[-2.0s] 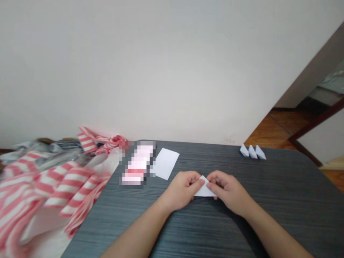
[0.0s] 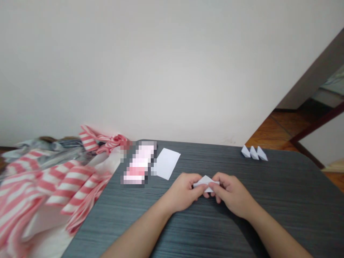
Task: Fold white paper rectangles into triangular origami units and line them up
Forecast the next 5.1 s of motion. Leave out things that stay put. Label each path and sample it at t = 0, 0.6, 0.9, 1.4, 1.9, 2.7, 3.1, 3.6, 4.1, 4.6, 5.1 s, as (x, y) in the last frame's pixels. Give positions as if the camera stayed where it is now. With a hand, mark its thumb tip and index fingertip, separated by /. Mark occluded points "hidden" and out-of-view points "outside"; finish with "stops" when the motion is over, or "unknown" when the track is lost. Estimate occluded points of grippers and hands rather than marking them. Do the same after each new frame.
folded white origami paper: (206, 183) (207, 183) (208, 182) (209, 182) (208, 180) (207, 177) (208, 177) (211, 192) (207, 187) (209, 190) (207, 184)
left hand: (207, 187)/(210, 193) (206, 184)/(207, 193) (205, 182)/(205, 192) (206, 181)/(205, 191) (203, 178)/(202, 187) (201, 175)/(199, 183) (201, 173)/(201, 182) (205, 181)/(203, 189) (208, 189)/(208, 186) (208, 186)/(206, 193) (206, 182)/(204, 188)
right hand: (209, 184)/(212, 193) (209, 184)/(211, 193) (209, 184)/(212, 191) (210, 185)/(211, 193) (212, 182)/(215, 190) (213, 179)/(217, 188) (217, 175)/(217, 186) (218, 183)/(211, 184) (215, 182)/(212, 184) (213, 182)/(206, 180) (212, 182)/(206, 178)

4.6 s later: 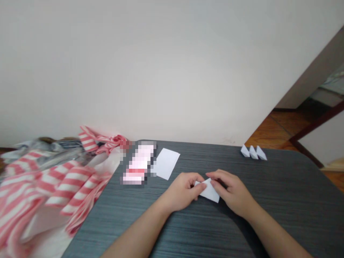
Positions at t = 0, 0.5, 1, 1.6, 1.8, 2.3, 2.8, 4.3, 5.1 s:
folded white origami paper: (209, 190) (206, 184) (205, 182) (202, 181) (202, 181) (203, 180) (204, 179) stops
left hand: (208, 186)/(205, 192) (205, 181)/(203, 187) (204, 179)/(203, 184) (203, 178)/(200, 187) (203, 179)/(202, 188) (204, 180)/(206, 190) (205, 185)/(207, 192) (204, 181)/(205, 193) (204, 181)/(205, 193)
right hand: (212, 182)/(205, 179) (211, 182)/(206, 178) (212, 181)/(207, 175) (216, 182)/(209, 187) (212, 188)/(206, 187) (211, 182)/(210, 187) (212, 180)/(212, 182) (212, 180)/(213, 189) (209, 184)/(213, 192)

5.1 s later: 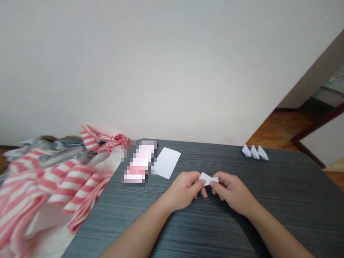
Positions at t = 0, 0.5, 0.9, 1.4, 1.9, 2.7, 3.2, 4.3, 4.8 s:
left hand: (205, 181)/(206, 192) (207, 186)/(206, 193) (205, 185)/(205, 196) (205, 184)/(206, 193) (205, 185)/(207, 194) (207, 182)/(207, 193) (206, 180)/(205, 190) (204, 177)/(202, 186) (207, 185)/(205, 195)
right hand: (211, 184)/(214, 191) (210, 183)/(214, 191) (210, 182)/(213, 192) (212, 179)/(215, 191) (209, 184)/(211, 191) (212, 180)/(215, 189) (214, 178)/(217, 188) (215, 175)/(220, 187) (209, 183)/(214, 192)

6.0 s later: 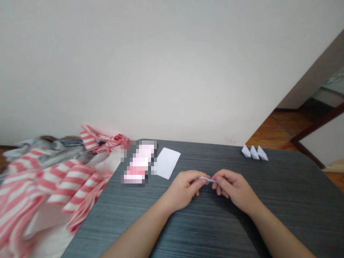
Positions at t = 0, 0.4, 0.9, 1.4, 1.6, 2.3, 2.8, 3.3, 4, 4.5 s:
left hand: (206, 180)/(211, 182) (206, 180)/(211, 181) (205, 181)/(212, 183) (206, 184)/(209, 186) (204, 180)/(205, 183) (204, 177)/(203, 182) (205, 183)/(208, 185) stops
right hand: (214, 177)/(212, 184) (213, 181)/(212, 186) (213, 179)/(215, 189) (213, 178)/(215, 186) (217, 177)/(215, 182) (213, 184)/(205, 180) (212, 180)/(210, 183) (213, 178)/(210, 184) (210, 181)/(208, 182) (211, 181)/(210, 186)

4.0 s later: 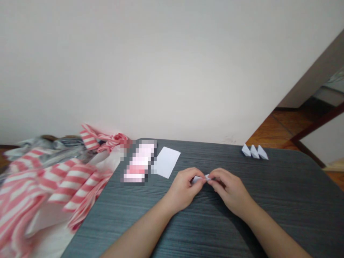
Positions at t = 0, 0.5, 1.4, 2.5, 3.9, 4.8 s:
right hand: (210, 180)/(208, 182) (211, 181)/(210, 185) (209, 182)/(209, 181) (210, 183)/(208, 185) (211, 181)/(210, 191) (210, 183)/(211, 194)

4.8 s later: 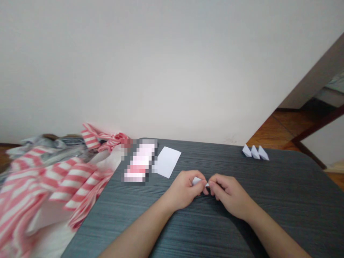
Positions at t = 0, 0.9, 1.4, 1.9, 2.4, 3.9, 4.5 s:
folded white origami paper: (199, 182) (199, 182) (204, 179) (203, 179) (206, 186) (207, 178) (207, 179)
left hand: (206, 183)/(208, 189) (205, 183)/(207, 188) (206, 177)/(207, 186) (206, 179)/(207, 187) (204, 178)/(209, 178) (206, 179)/(211, 181) (206, 179)/(212, 181)
right hand: (210, 183)/(211, 194) (210, 185)/(208, 193) (214, 181)/(215, 189) (212, 182)/(213, 189) (214, 181)/(215, 190) (215, 179)/(210, 177) (216, 175)/(214, 185)

